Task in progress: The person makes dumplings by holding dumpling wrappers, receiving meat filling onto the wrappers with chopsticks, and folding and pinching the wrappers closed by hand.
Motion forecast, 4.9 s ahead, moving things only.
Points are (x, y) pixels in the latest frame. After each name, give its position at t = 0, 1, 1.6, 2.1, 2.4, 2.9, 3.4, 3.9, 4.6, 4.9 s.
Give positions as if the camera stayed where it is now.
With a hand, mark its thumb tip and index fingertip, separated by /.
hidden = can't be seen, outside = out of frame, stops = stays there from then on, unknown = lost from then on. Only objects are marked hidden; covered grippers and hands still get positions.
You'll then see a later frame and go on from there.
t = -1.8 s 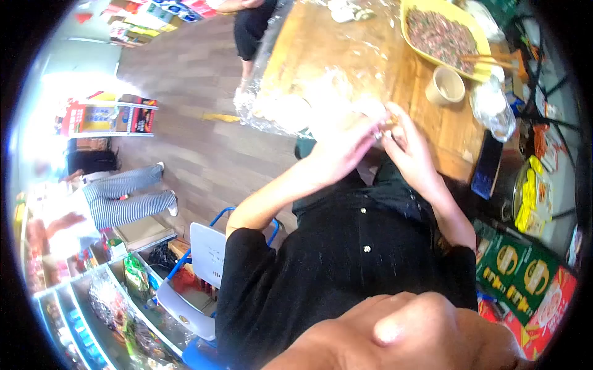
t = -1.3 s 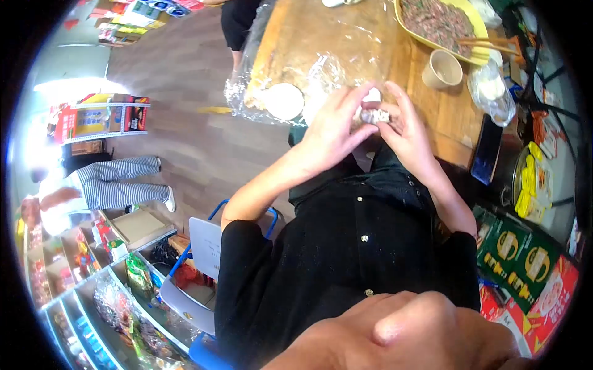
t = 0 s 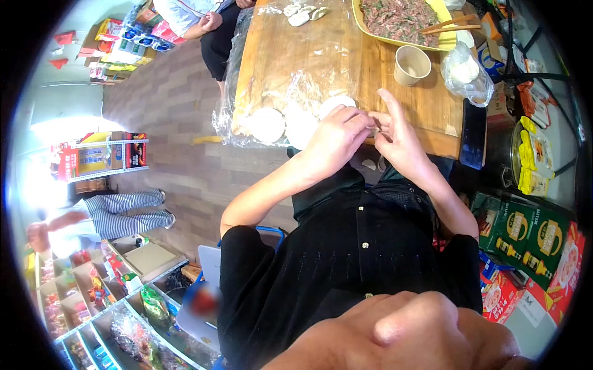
folded white dumpling: (372, 129) (321, 76) (276, 23) stops
round white dumpling wrapper: (337, 107) (337, 107) (337, 107) (337, 107) (337, 107) (337, 107) (337, 107) (339, 111) (338, 111) (341, 122)
left hand: (367, 133)/(371, 126) (323, 78)/(325, 69) (273, 20)/(274, 7) (275, 21)/(275, 16) (278, 20)/(280, 16) (274, 36)/(275, 34) (340, 139)/(345, 122) (340, 130)/(340, 121) (330, 132)/(332, 121) (342, 117)/(340, 117)
right hand: (377, 135)/(380, 91) (367, 109)/(362, 72) (385, 106)/(378, 86) (381, 100)/(370, 82) (383, 103)/(372, 84) (401, 136)/(393, 117) (400, 158)/(391, 142) (401, 152)/(393, 135) (361, 128)/(356, 107) (352, 122)/(349, 110)

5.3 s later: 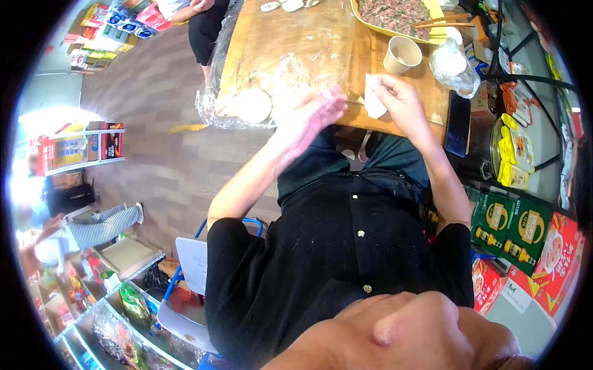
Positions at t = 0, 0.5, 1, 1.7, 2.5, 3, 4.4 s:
round white dumpling wrapper: (374, 96) (348, 119) (370, 129) (368, 124) (373, 111) hidden hidden
pair of wooden chopsticks: (442, 21) (442, 21) (451, 17) (432, 20) (426, 21) (433, 23) (434, 29)
left hand: (327, 95)/(340, 92) (344, 108)/(363, 100) (370, 119)/(384, 117) (361, 107)/(376, 111) (358, 93)/(377, 99) unknown
right hand: (373, 86)/(364, 86) (444, 48)/(449, 41) (452, 8)/(446, 6) (435, 8)/(428, 9) (438, 12)/(428, 10) (445, 16)/(435, 14) (446, 20)/(435, 18)

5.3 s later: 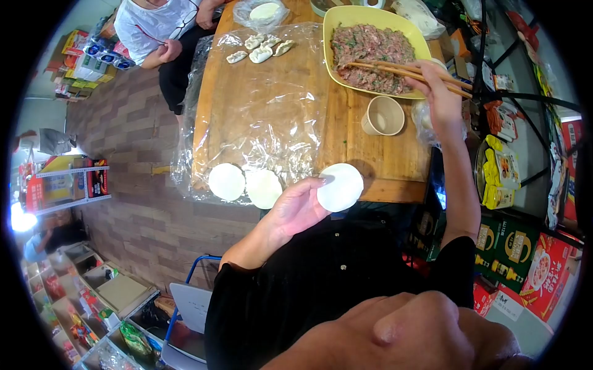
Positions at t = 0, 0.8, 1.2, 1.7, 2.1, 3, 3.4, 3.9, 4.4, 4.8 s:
round white dumpling wrapper: (340, 187) (338, 185) (334, 144) (349, 166) (350, 187) (347, 185) (345, 184) (341, 177) (351, 200) (388, 228)
pair of wooden chopsticks: (411, 75) (403, 70) (428, 74) (426, 158) (440, 175) (431, 182) (422, 179) (440, 152) (435, 82) (436, 85)
dollop of meat filling: hidden hidden (374, 62) (346, 161) (349, 185) (344, 183) (341, 182) (341, 177) (350, 199) (388, 228)
left hand: (322, 180)/(344, 174) (321, 180)/(342, 173) (311, 129)/(336, 125) (299, 137)/(353, 143) (299, 159)/(356, 165) unknown
right hand: (427, 68)/(414, 63) (419, 64)/(408, 58) (448, 72)/(439, 63) (466, 147)/(453, 128) (490, 166)/(478, 140) (484, 171)/(470, 151) (471, 150)/(455, 136) (492, 131)/(475, 113) (429, 70)/(424, 62) (428, 201)/(392, 195)

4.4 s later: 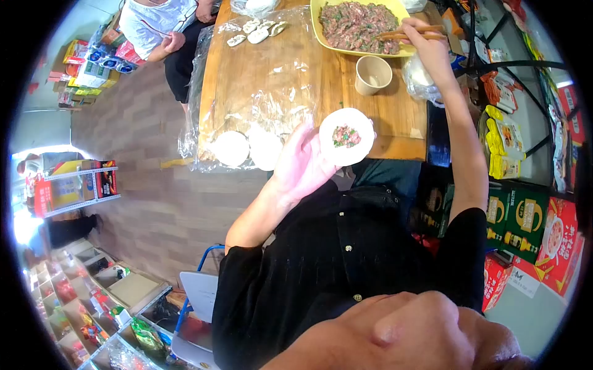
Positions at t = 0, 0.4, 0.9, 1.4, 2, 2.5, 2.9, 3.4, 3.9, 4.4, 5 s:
round white dumpling wrapper: (347, 137) (387, 167) (403, 179) (418, 181) (428, 175) (412, 173) (409, 171) (402, 167) (401, 168) stops
dollop of meat filling: (346, 137) (387, 167) (403, 179) (418, 181) (428, 175) (412, 172) (409, 170) (401, 165) (402, 168) (403, 169) (399, 167)
left hand: (308, 116)/(350, 117) (366, 143)/(393, 151) (391, 138)/(388, 115) (390, 95)/(371, 85) (392, 94)/(381, 79) (393, 173)/(408, 162) (383, 197)/(396, 183) (398, 215)/(406, 185) (396, 104)/(389, 86) (395, 94)/(375, 84) (406, 206)/(414, 176)
right hand: (406, 26)/(402, 21) (426, 144)/(389, 141) (423, 165)/(398, 160) (437, 174)/(413, 163) (448, 169)/(423, 155) (436, 163)/(414, 153) (433, 160)/(410, 151) (428, 158)/(401, 150) stops

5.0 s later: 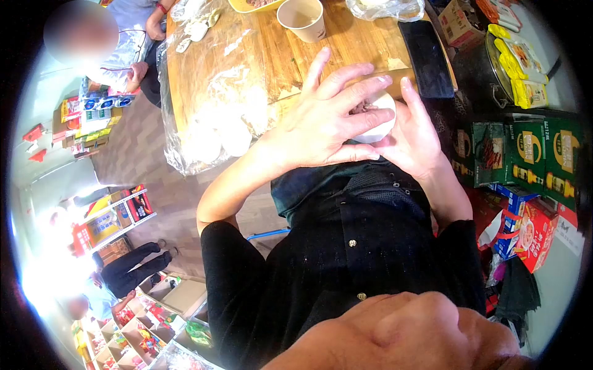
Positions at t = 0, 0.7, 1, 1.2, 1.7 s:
round white dumpling wrapper: (372, 116) (365, 108) (355, 113) (354, 115) (357, 123)
dollop of meat filling: (364, 108) (365, 108) (356, 110) (358, 112) (357, 121)
left hand: (379, 160)/(387, 115) (343, 140)/(337, 81) (350, 146)/(370, 159) (350, 147)/(363, 153) (347, 157)/(362, 167)
right hand: (407, 81)/(355, 83) (405, 76)/(350, 82) (392, 80)/(343, 89) (391, 84)/(344, 92) (398, 91)/(345, 98)

